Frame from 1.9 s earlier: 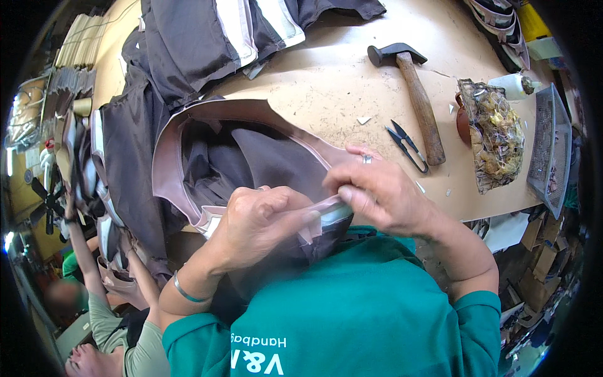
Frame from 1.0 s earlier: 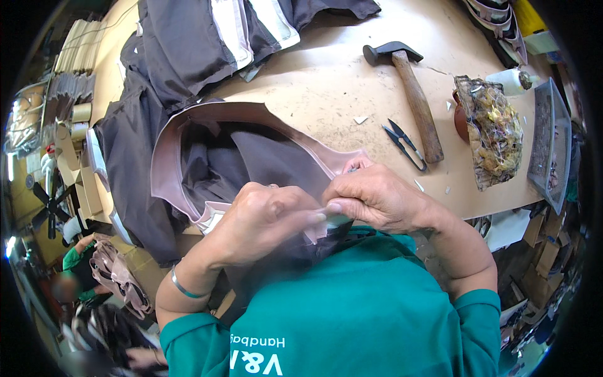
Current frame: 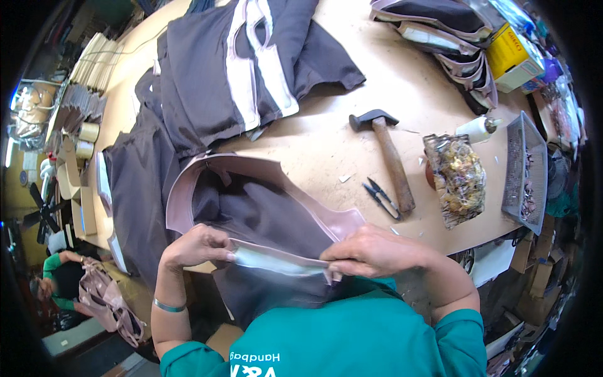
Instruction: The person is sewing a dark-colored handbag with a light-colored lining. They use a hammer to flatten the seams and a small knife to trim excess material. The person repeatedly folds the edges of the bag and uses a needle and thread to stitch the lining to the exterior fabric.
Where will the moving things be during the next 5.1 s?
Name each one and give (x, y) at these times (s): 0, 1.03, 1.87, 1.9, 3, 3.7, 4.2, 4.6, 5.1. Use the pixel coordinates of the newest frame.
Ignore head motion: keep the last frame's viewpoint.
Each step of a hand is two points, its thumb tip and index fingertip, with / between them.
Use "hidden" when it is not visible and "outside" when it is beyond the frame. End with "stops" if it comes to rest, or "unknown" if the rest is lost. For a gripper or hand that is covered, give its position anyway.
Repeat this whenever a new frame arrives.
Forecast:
dark bag lining with pink trim: (262, 226) (222, 165) (226, 171) (225, 171) (226, 177) (223, 176) (215, 184) (236, 192) (250, 256)
wooden-handled hammer: (390, 156) (390, 156) (356, 188) (356, 189) (340, 228) (334, 198) (388, 166) (365, 156) (365, 156)
left hand: (234, 254)/(231, 249) (293, 200)/(293, 186) (296, 202)/(300, 169) (295, 201)/(298, 172) (289, 228)/(294, 177) (290, 220)/(281, 168) (296, 221)/(304, 203) (274, 254)/(276, 243) (267, 286)/(274, 266)
right hand: (333, 265)/(331, 267) (342, 186)/(334, 172) (364, 193)/(341, 173) (365, 195)/(342, 175) (352, 226)/(323, 212) (347, 201)/(323, 180) (379, 179)/(373, 148) (356, 210)/(352, 200) (386, 207)/(347, 140)

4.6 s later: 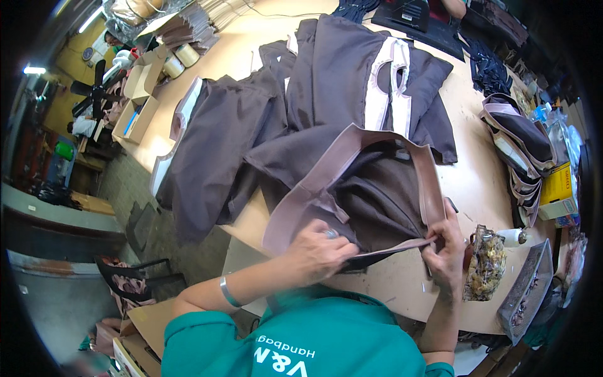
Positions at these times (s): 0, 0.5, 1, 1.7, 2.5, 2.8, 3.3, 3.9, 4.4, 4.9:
dark bag lining with pink trim: (353, 193) (367, 247) (238, 133) (201, 120) stops
dark bag lining with pink and white trim: (347, 75) (347, 75) (347, 75) (347, 75) (352, 73) (351, 71) (341, 141) (264, 198) (346, 207) (354, 215)
dark bag lining with white facing: (398, 99) (398, 99) (398, 99) (398, 99) (398, 99) (398, 99) (375, 130) (356, 115) stops
left hand: (342, 258)/(351, 250) (324, 282)/(346, 267) (227, 144)/(211, 109) (279, 111)/(277, 97) (370, 125)/(375, 113) (358, 117)/(359, 102) (323, 202)/(325, 176) (277, 217)/(285, 205) (361, 212)/(359, 206) (384, 249)/(387, 233)
right hand: (420, 253)/(424, 244) (471, 248)/(459, 200) (382, 203)/(380, 186) (386, 164)/(383, 157) (398, 181)/(396, 173) (386, 165)/(387, 150) (372, 131)/(362, 116) (380, 130)/(369, 112) (402, 230)/(402, 214) (396, 245)/(400, 225)

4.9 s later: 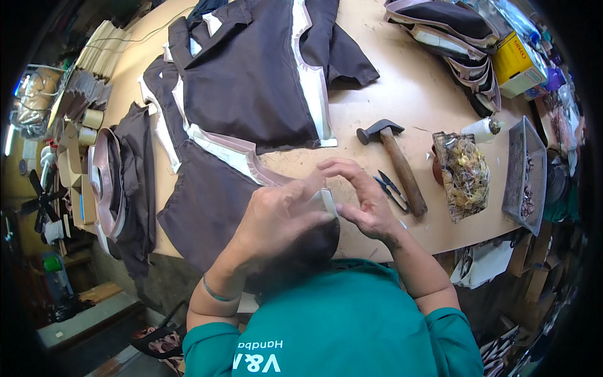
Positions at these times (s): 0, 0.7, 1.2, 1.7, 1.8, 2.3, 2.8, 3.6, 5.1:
dark bag lining with pink and white trim: (245, 212) (264, 205) (262, 205) (263, 211) (263, 210) (264, 211) (266, 209) (254, 209) (256, 215)
black thread snips: (392, 191) (386, 207) (373, 224) (370, 232) (369, 232) (369, 228) (369, 222) (356, 243) hidden
left hand: (322, 217)/(317, 198) (315, 238)/(318, 227) (314, 232)/(314, 222) (334, 221)/(334, 211) (333, 221)/(335, 210) (337, 224)/(340, 211) (347, 227)/(349, 219) (255, 205)/(265, 196) (324, 241)/(327, 216)
right hand: (335, 205)/(329, 181) (380, 207)/(379, 201) (375, 225)/(347, 218) (360, 219)/(347, 229) (358, 219)/(346, 228) (358, 219)/(351, 228) (360, 215)/(355, 227) (367, 230)/(354, 217) (369, 231)/(383, 236)

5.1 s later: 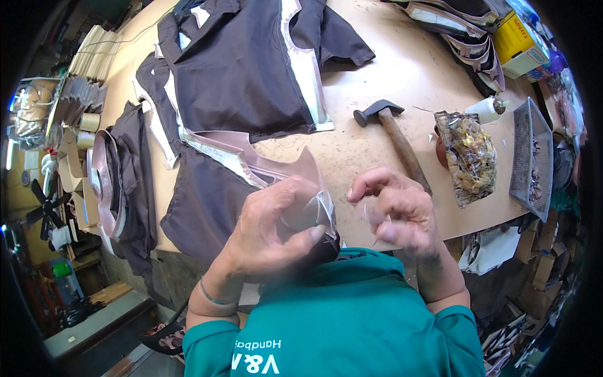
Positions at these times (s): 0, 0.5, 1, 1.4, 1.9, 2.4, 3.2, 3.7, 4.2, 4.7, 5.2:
dark bag lining with pink and white trim: (240, 207) (245, 206) (241, 204) (243, 200) (244, 200) (242, 199) (244, 195) (246, 193) (246, 192) (246, 194) (238, 196)
black thread snips: hidden (387, 180) (391, 183) (391, 183) (391, 183) (391, 183) (355, 198) (348, 200) (348, 200) (378, 186) (393, 190)
left hand: (319, 232)/(320, 204) (323, 226)/(320, 200) (326, 222)/(322, 197) (314, 217)/(315, 194) (305, 201)/(312, 191) (302, 194)/(307, 187) (295, 192)/(309, 184) (307, 193)/(315, 184) (309, 188)/(327, 182) (301, 188)/(298, 166) (294, 202)/(291, 182)
right hand: (367, 220)/(382, 225) (373, 207)/(378, 201) (334, 213)/(337, 201) (334, 209)/(329, 194) (330, 206)/(314, 177) (346, 203)/(328, 158) (353, 211)/(338, 170) (363, 211)/(346, 179) (367, 211)/(350, 179) (377, 192)/(374, 173) (313, 205)/(308, 187)

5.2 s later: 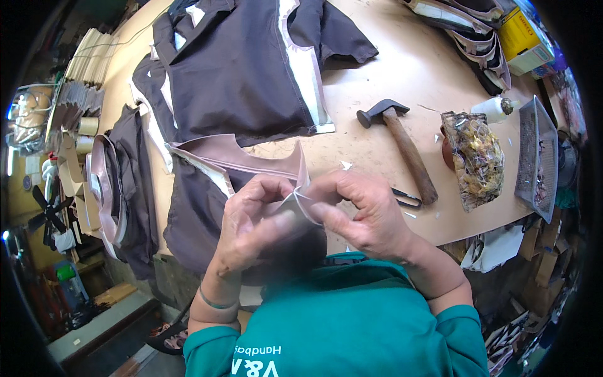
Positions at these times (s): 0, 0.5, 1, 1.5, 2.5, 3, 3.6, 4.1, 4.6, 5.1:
dark bag lining with pink and white trim: (237, 207) (228, 209) (225, 208) (231, 208) (235, 210) (237, 211) (240, 209) stops
left hand: (295, 213)/(292, 191) (277, 223)/(277, 202) (289, 225)/(292, 209) (299, 228)/(302, 215) (317, 249)/(320, 226) (327, 243)/(322, 230) (328, 234)/(323, 244) (330, 248)/(317, 252) (332, 256)/(319, 249) (327, 247)/(301, 243)
right hand: (315, 215)/(310, 197) (300, 209)/(293, 195) (311, 210)/(297, 195) (332, 210)/(312, 200) (336, 240)/(329, 218) (335, 236)/(330, 218) (332, 224)/(332, 221) (335, 228)/(332, 221) (336, 232)/(332, 222) (340, 223)/(326, 220)

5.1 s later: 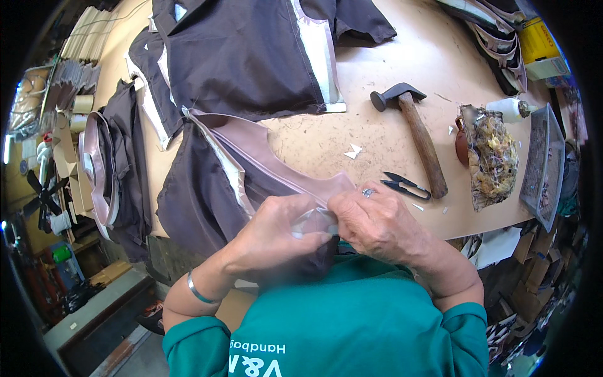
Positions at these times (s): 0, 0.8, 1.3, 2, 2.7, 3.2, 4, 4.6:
left hand: (334, 238)/(305, 233) (300, 227)/(305, 229) (317, 234)/(314, 225) (312, 225)/(313, 217) (316, 240)/(323, 236) (309, 236)/(315, 225) (318, 243)/(321, 235) (313, 244)/(316, 228)
right hand: (348, 212)/(335, 209) (350, 214)/(343, 211) (348, 215)/(341, 209) (350, 215)/(342, 208) (337, 230)/(338, 225) (339, 225)/(339, 223) (332, 234)/(337, 233) (338, 237)/(340, 237)

